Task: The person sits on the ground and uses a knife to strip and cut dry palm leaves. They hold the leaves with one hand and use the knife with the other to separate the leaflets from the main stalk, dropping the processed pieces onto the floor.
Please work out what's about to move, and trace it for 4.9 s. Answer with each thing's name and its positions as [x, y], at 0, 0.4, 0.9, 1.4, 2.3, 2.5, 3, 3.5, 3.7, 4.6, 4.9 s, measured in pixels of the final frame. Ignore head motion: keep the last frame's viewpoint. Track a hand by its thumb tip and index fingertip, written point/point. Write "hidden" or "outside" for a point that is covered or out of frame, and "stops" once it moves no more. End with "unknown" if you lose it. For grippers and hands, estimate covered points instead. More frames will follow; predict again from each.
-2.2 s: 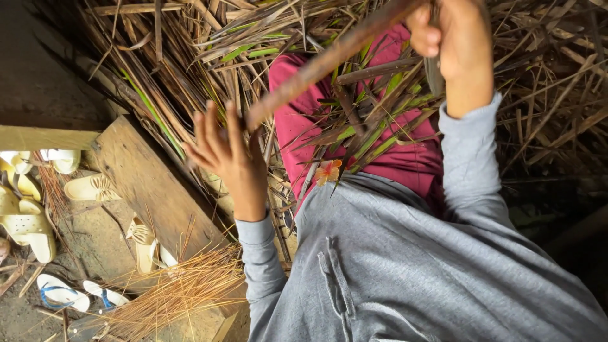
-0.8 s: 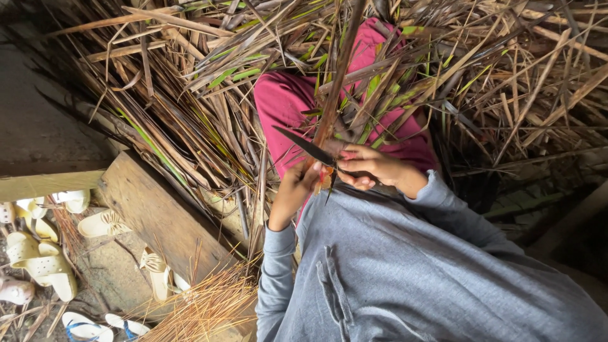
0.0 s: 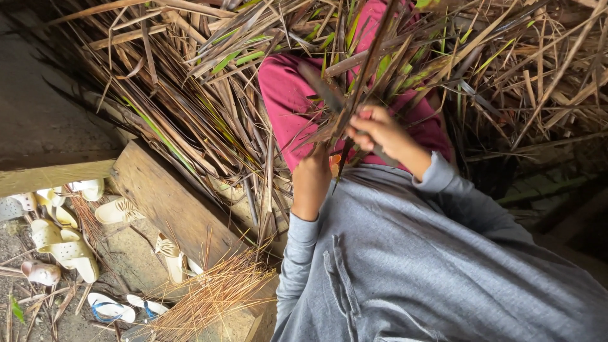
dark-bladed knife: [342, 109] [433, 49] [579, 50] [562, 77] [324, 149] [325, 150] [349, 104] [412, 67] [424, 61] [493, 80] [521, 87]
long dry brown palm leaflet: [363, 76] [366, 96] [406, 97] [190, 156] [329, 86] [324, 91] [337, 113] [342, 124] [344, 128] [217, 167] [124, 127]
left hand: [327, 155]/[327, 146] [291, 165]/[295, 158] [198, 171]/[199, 162] [193, 172]/[195, 161] [313, 149]/[324, 163] [316, 154]/[327, 169] [318, 154]/[327, 169] [275, 185]/[282, 201] [264, 191]/[270, 206] [200, 226]/[207, 236] [180, 187]/[194, 187]
right hand: [351, 118]/[361, 121] [426, 40]/[418, 30] [506, 61]/[495, 55] [270, 150]/[264, 140] [345, 158]/[325, 150] [347, 158]/[329, 153] [353, 104]/[345, 105] [409, 67]/[418, 75] [420, 61]/[428, 70] unknown

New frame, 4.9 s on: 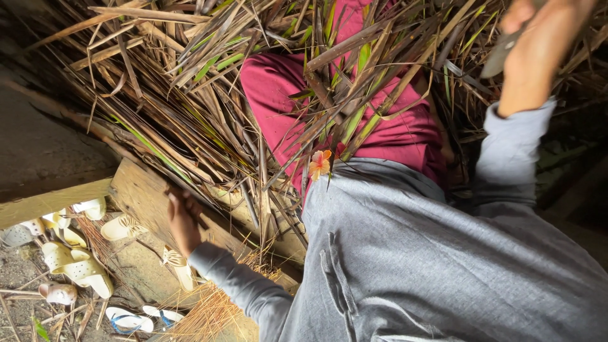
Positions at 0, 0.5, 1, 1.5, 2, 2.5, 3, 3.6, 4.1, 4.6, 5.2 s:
dark-bladed knife: [503, 52] [306, 117] [316, 115] [342, 83] [309, 125] [337, 91] [339, 76] [448, 21] [315, 116] [329, 93] [313, 126]
long dry brown palm leaflet: [109, 141] [296, 63] [309, 92] [326, 97] [320, 101] [315, 104] [307, 107] [212, 143] [284, 70] [245, 122] [315, 109]
left hand: [174, 194]/[188, 192] [282, 128]/[293, 135] [306, 130]/[304, 125] [289, 143]/[294, 133] [291, 138]/[295, 128] [271, 151]/[277, 140] [255, 156]/[263, 144] [200, 181]/[202, 172] [274, 145]/[273, 133] [253, 155]/[259, 156] [303, 147]/[301, 141]
right hand: outside [323, 126]/[316, 129] [331, 126]/[331, 129] [344, 87]/[343, 89] [320, 132]/[319, 131] [340, 93]/[339, 96] [347, 80]/[349, 85] [447, 14]/outside [321, 125]/[306, 112] [335, 106]/[320, 89] [324, 138]/[312, 125]

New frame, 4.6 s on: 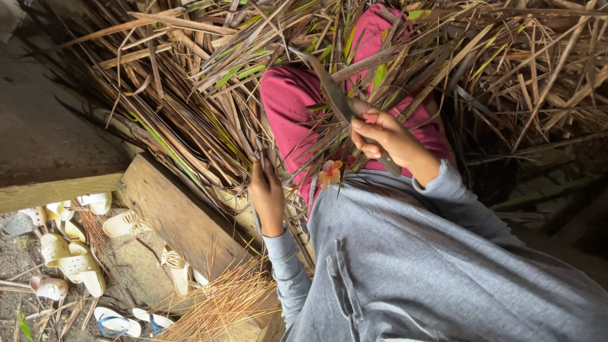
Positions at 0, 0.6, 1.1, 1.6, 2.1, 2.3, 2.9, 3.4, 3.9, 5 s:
dark-bladed knife: [348, 112] [328, 142] [335, 130] [331, 136] [352, 110] [360, 102] [376, 89] [336, 118] [328, 132] [381, 83]
long dry brown palm leaflet: [263, 133] [331, 126] [327, 133] [329, 126] [317, 127] [313, 129] [312, 126] [312, 136] [323, 139] [328, 116]
left hand: [268, 165]/[273, 167] [316, 161]/[315, 156] [297, 161]/[304, 149] [299, 160]/[305, 148] [263, 169]/[270, 160] [248, 173]/[256, 164] [236, 182]/[242, 174] [287, 162]/[291, 159] [298, 156]/[304, 150] [266, 183]/[274, 174]
right hand: [352, 124]/[339, 108] [338, 154]/[327, 141] [346, 136]/[335, 129] [340, 143]/[336, 141] [359, 119]/[346, 109] [365, 112]/[354, 100] [380, 97]/[372, 83] [343, 126]/[340, 127] [334, 140]/[335, 138] [385, 98]/[371, 66]

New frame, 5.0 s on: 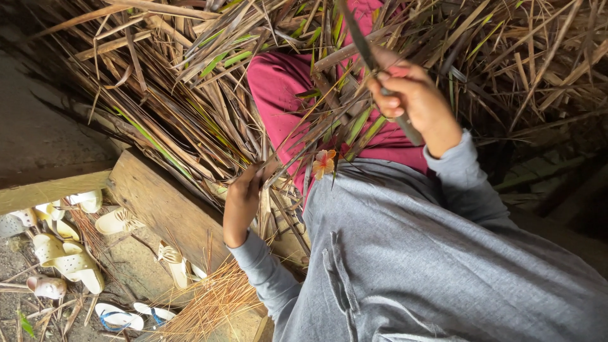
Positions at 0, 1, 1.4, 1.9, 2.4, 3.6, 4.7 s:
dark-bladed knife: [372, 66] [363, 83] [377, 69] [446, 33] [335, 103] [482, 63] outside
long dry brown palm leaflet: [318, 103] [338, 115] [320, 126] [312, 121] [309, 127] [290, 142] [170, 106]
left hand: [258, 175]/[265, 166] [303, 147]/[311, 141] [290, 157]/[298, 152] [256, 174]/[261, 166] [286, 152]/[295, 143] [217, 207]/[220, 199] [204, 172]/[210, 165]
right hand: [377, 82]/[361, 48] [373, 98]/[363, 87] [386, 84]/[389, 84] [444, 47]/[440, 2] [348, 115]/[339, 103] [478, 16]/[486, 19] [419, 11]/[423, 3]

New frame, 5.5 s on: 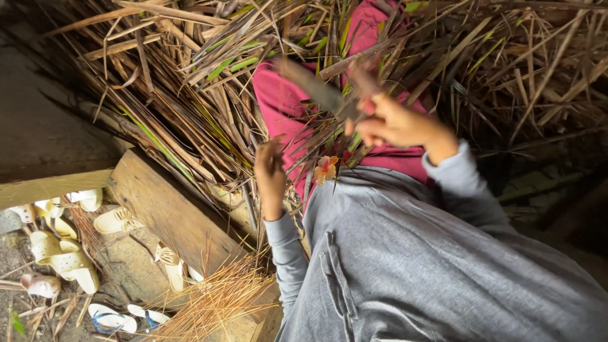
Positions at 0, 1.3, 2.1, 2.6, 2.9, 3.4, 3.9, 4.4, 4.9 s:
dark-bladed knife: [337, 105] [441, 53] [490, 58] [319, 128] [331, 122] [325, 113] [312, 128] [320, 107] [312, 122]
long dry brown palm leaflet: [277, 128] [268, 151] [166, 188] [345, 113] [350, 110] [343, 98] [326, 81] [330, 78] [322, 83]
left hand: [277, 155]/[282, 140] [212, 190]/[220, 174] [92, 244]/[67, 247] [281, 167]/[283, 163] [318, 177]/[327, 178] [309, 156]/[316, 165] [305, 137]/[309, 133] [313, 142]/[313, 118] [307, 124]/[315, 125]
right hand: [356, 121]/[349, 65] [442, 62]/[442, 22] [491, 44]/[498, 24] [329, 139]/[324, 142] [337, 132]/[333, 131] [333, 126]/[326, 120] [322, 138]/[312, 117] [325, 115]/[317, 105] [322, 132]/[320, 127]

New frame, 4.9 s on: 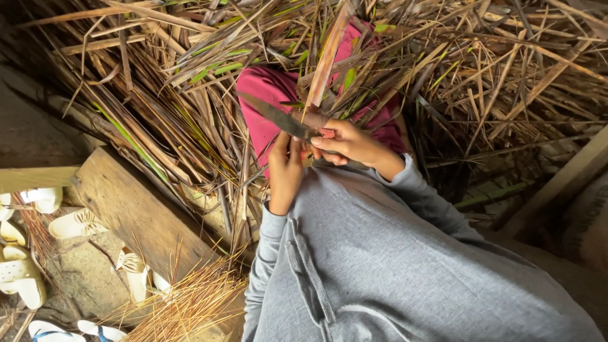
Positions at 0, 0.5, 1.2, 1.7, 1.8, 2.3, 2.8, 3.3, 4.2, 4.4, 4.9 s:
dark-bladed knife: [302, 131] [303, 123] [362, 56] [313, 90] [322, 84] [310, 117] [317, 123] [346, 76] [303, 136] [318, 119] [388, 79]
long dry brown palm leaflet: [313, 95] [309, 97] [332, 102] [318, 104] [318, 106] [304, 120] [310, 131] [319, 122] [304, 125] [308, 125] [313, 116]
left hand: [297, 134]/[304, 136] [298, 137]/[307, 138] [303, 149]/[311, 145] [286, 147]/[295, 141] [279, 153]/[290, 145] [292, 141]/[298, 143] [299, 148]/[306, 153] [287, 166]/[292, 172] [289, 149]/[297, 154] [289, 152]/[297, 156] [266, 172]/[275, 168]
right hand: [312, 141]/[310, 136] [317, 137]/[307, 120] [364, 68]/[358, 51] [336, 105]/[341, 104] [353, 80]/[352, 89] [322, 128]/[327, 121] [329, 134]/[315, 120] [353, 89]/[342, 62] [317, 146]/[302, 128] [326, 129]/[310, 111] [385, 60]/[387, 62]

